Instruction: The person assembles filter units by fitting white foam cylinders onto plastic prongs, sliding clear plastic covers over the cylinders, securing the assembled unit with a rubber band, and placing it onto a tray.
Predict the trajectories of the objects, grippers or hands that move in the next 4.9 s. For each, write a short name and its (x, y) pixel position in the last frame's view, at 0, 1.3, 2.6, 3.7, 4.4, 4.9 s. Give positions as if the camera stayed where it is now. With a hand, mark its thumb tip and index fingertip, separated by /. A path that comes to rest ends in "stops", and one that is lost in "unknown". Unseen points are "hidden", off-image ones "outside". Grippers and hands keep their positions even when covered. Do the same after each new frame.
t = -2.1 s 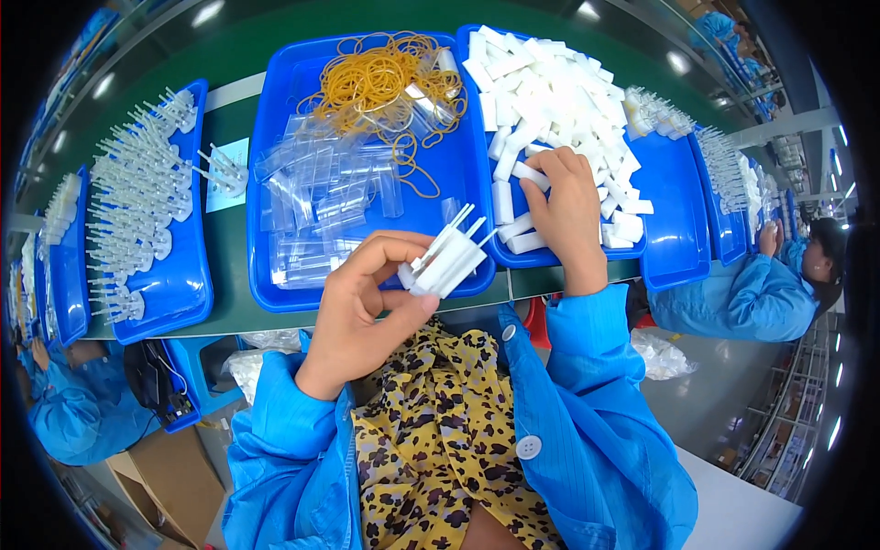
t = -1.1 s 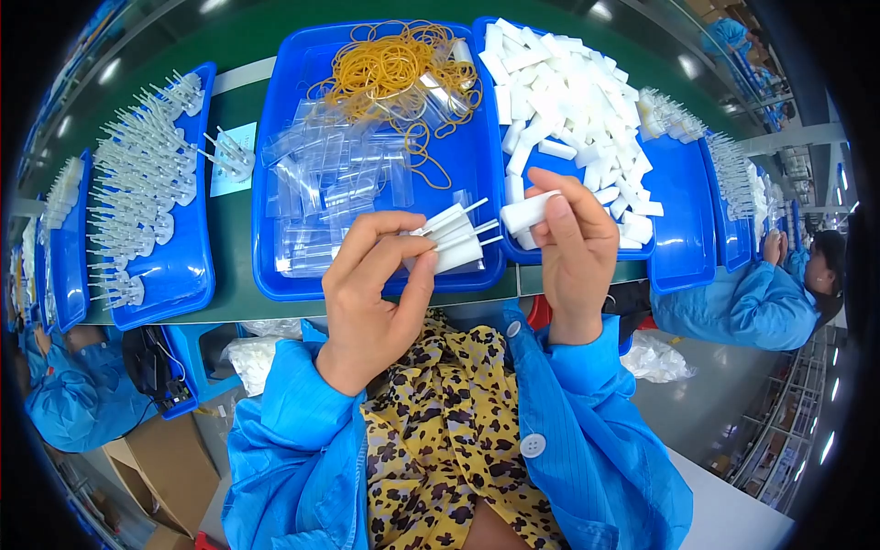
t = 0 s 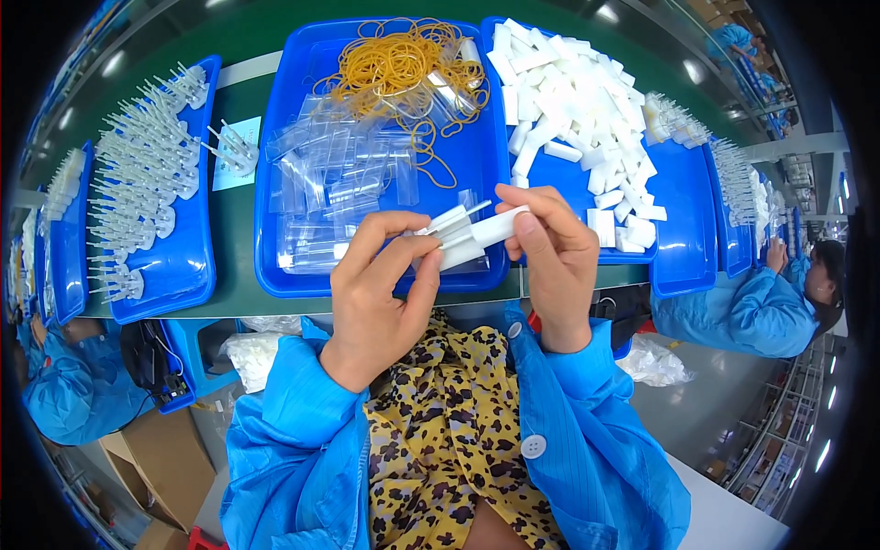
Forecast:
white pronged filter unit: (448, 239) (460, 243) (447, 243) (432, 234) stops
white foam cylinder: (562, 151) (564, 152) (542, 184) (483, 232) (477, 230) (473, 228)
left hand: (429, 252)/(431, 243) (442, 276)/(446, 234) (420, 251)/(429, 241) (414, 246)/(419, 237) stops
right hand: (518, 217)/(502, 188) (565, 173)/(570, 150) (548, 186)/(554, 171) (515, 211)/(502, 206) (502, 219)/(513, 211) (492, 220)/(509, 212)

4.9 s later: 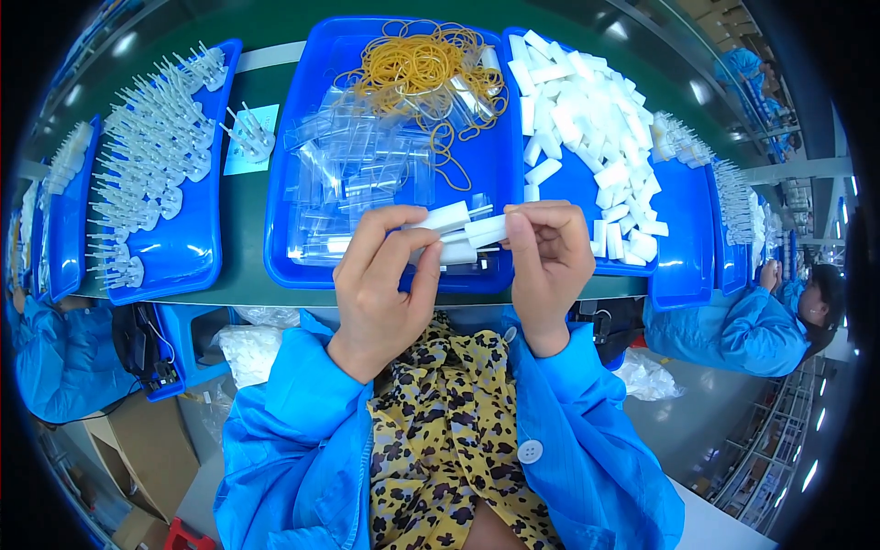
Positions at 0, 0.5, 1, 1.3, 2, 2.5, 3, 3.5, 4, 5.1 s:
white pronged filter unit: (444, 235) (446, 249) (453, 280) (436, 287) (407, 282) (423, 271) (441, 252) (391, 227) (382, 230) (401, 247)
white foam cylinder: (490, 231) (466, 245) hidden hidden hidden hidden hidden hidden hidden hidden
clear plastic cover: hidden hidden hidden hidden hidden hidden (470, 95) (470, 95) (452, 108) (464, 167)
left hand: (431, 245)/(430, 236) (428, 258)/(428, 243) (438, 311)/(432, 274) (426, 320)/(404, 284) (397, 323)/(402, 248) (418, 312)/(425, 248) (426, 277)/(417, 232) (390, 249)/(368, 178) (388, 268)/(352, 202) (367, 230)/(399, 209)
right hand: (506, 224)/(523, 218) (488, 245)/(503, 237) (466, 304)/(496, 268) (435, 329)/(480, 271) (414, 302)/(406, 236) (431, 293)/(437, 243) (439, 272)/(463, 254) (483, 134)/(486, 108) (469, 132)/(473, 109) (486, 186)/(474, 136)

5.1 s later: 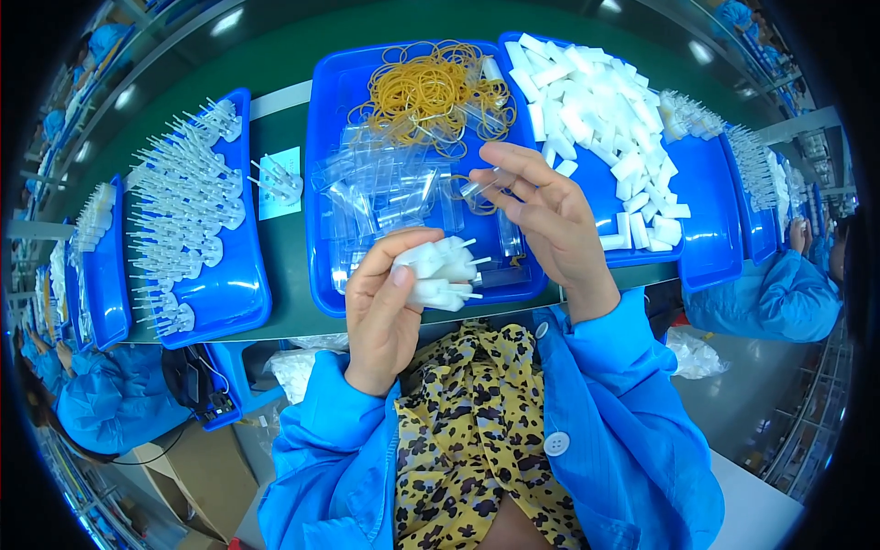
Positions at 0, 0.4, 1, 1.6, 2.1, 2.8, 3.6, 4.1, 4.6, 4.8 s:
white pronged filter unit: (437, 272) (439, 266) (447, 266) (442, 261) (441, 255) (446, 259) (453, 263) (442, 261) stops
clear plastic cover: (484, 188) (524, 207) (529, 220) (535, 236) (527, 224) (541, 239) (538, 256) (513, 269) (500, 269) (499, 268)
left hand: (404, 262)/(430, 237) (440, 282)/(427, 234) (458, 279)/(434, 239) (450, 279)/(438, 248) (449, 277)/(433, 253) (451, 277)/(441, 251) (472, 288)/(458, 262) (467, 282)/(449, 257) (469, 284)/(456, 262) (471, 286)/(460, 266)
right hand: (507, 202)/(488, 156) (527, 198)/(516, 182) (490, 271)/(463, 244) (510, 242)/(500, 217) (500, 233)/(522, 192) (566, 251)/(551, 212) (557, 258)/(532, 230) (508, 283)/(513, 247) (497, 285)/(508, 247) (499, 283)/(506, 243)

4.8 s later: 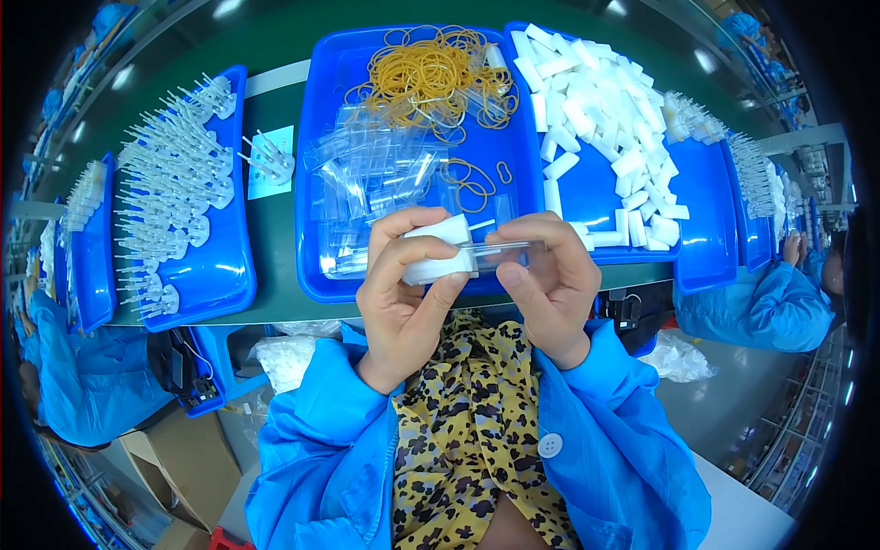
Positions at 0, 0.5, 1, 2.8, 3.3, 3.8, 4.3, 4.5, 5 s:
white pronged filter unit: (439, 249) (465, 243) (465, 242) (399, 228) (440, 248) (445, 255) (440, 258) (451, 253) (446, 251)
clear plastic cover: (498, 256) (511, 217) (478, 222) hidden hidden hidden hidden hidden hidden
clear plastic cover: hidden hidden hidden (514, 224) (543, 259) (506, 291) (505, 278) (537, 266) (529, 253)
left hand: (466, 273)/(456, 251) (469, 279)/(461, 219) (471, 281)/(454, 217) (401, 268)/(366, 201) (461, 285)/(426, 216) (464, 279)/(444, 234) (458, 283)/(439, 265) (468, 283)/(449, 260) (465, 279)/(443, 258)
right hand: (496, 272)/(505, 231) (496, 248)/(546, 178) (456, 285)/(507, 188) (517, 235)/(534, 209) (525, 261)/(533, 206) (498, 296)/(485, 240) (489, 286)/(478, 245) (517, 273)/(517, 234) (536, 256)/(537, 211)

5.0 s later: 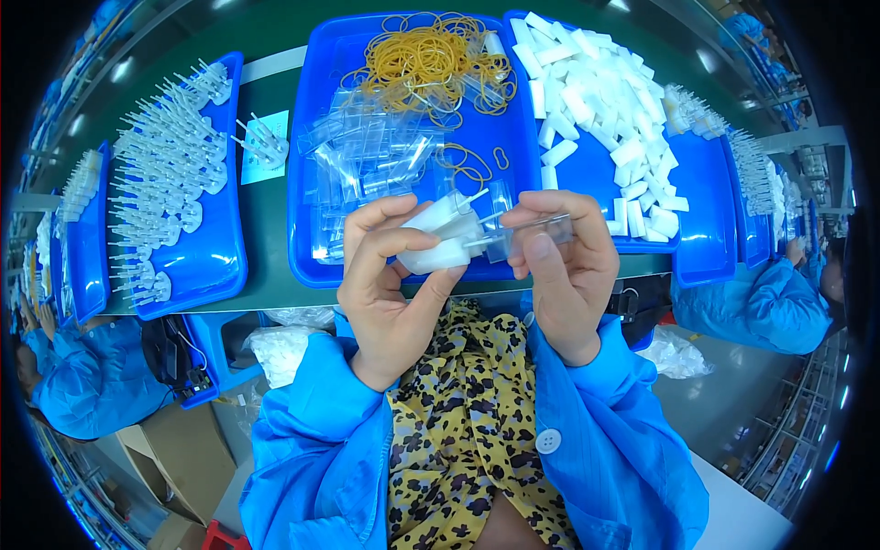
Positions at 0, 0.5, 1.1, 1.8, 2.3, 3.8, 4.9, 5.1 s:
white pronged filter unit: (440, 235) (435, 236) (433, 237) (429, 236) (430, 232) (455, 220) (503, 237) (510, 271)
clear plastic cover: (527, 236) (507, 244) (503, 238) (502, 239) (496, 237) (475, 201) hidden hidden
left hand: (460, 265)/(437, 241) (458, 261)/(439, 233) (455, 265)/(451, 239) (460, 261)/(447, 239) (457, 256)/(443, 228) (466, 260)/(452, 218) (413, 255)/(416, 230) (415, 255)/(452, 260)
right hand: (533, 240)/(535, 194) (497, 253)/(506, 214) (493, 252)/(501, 215) (490, 247)/(503, 198) (487, 246)/(498, 206) (444, 255)/(510, 159) (501, 246)/(496, 160) (518, 277)/(470, 205)

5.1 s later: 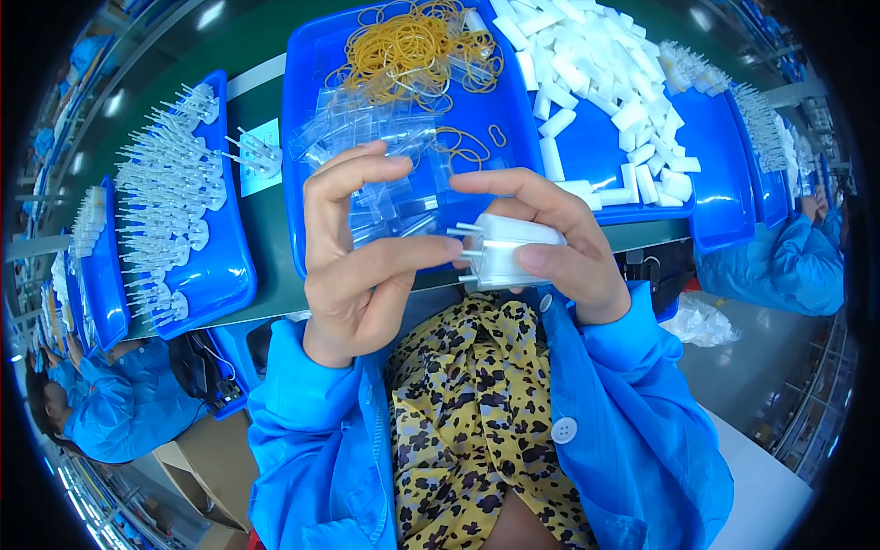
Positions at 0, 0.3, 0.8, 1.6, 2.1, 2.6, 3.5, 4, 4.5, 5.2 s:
white pronged filter unit: (510, 253) (513, 273) (520, 270) (512, 277) (507, 276) (477, 243) (391, 238) (387, 238) (397, 239) (403, 236)
clear plastic cover: hidden hidden hidden hidden hidden hidden (447, 156) (502, 162) (516, 172) (519, 244)
left hand: (413, 246)/(449, 247) (419, 252)/(465, 269) (432, 264)/(484, 273) (447, 281)/(488, 287) (435, 262)/(478, 286) (375, 263)/(386, 257) (413, 269)/(366, 202) (409, 268)/(360, 208) (409, 272)/(368, 223) (416, 270)/(388, 229)
right hand: (518, 259)/(463, 188) (518, 265)/(452, 212) (517, 251)/(459, 220) (510, 266)/(457, 232) (502, 261)/(456, 228) (480, 256)/(442, 204) (452, 176)/(452, 147) (514, 173)/(499, 115) (538, 183)/(508, 139) (539, 208)/(493, 170)

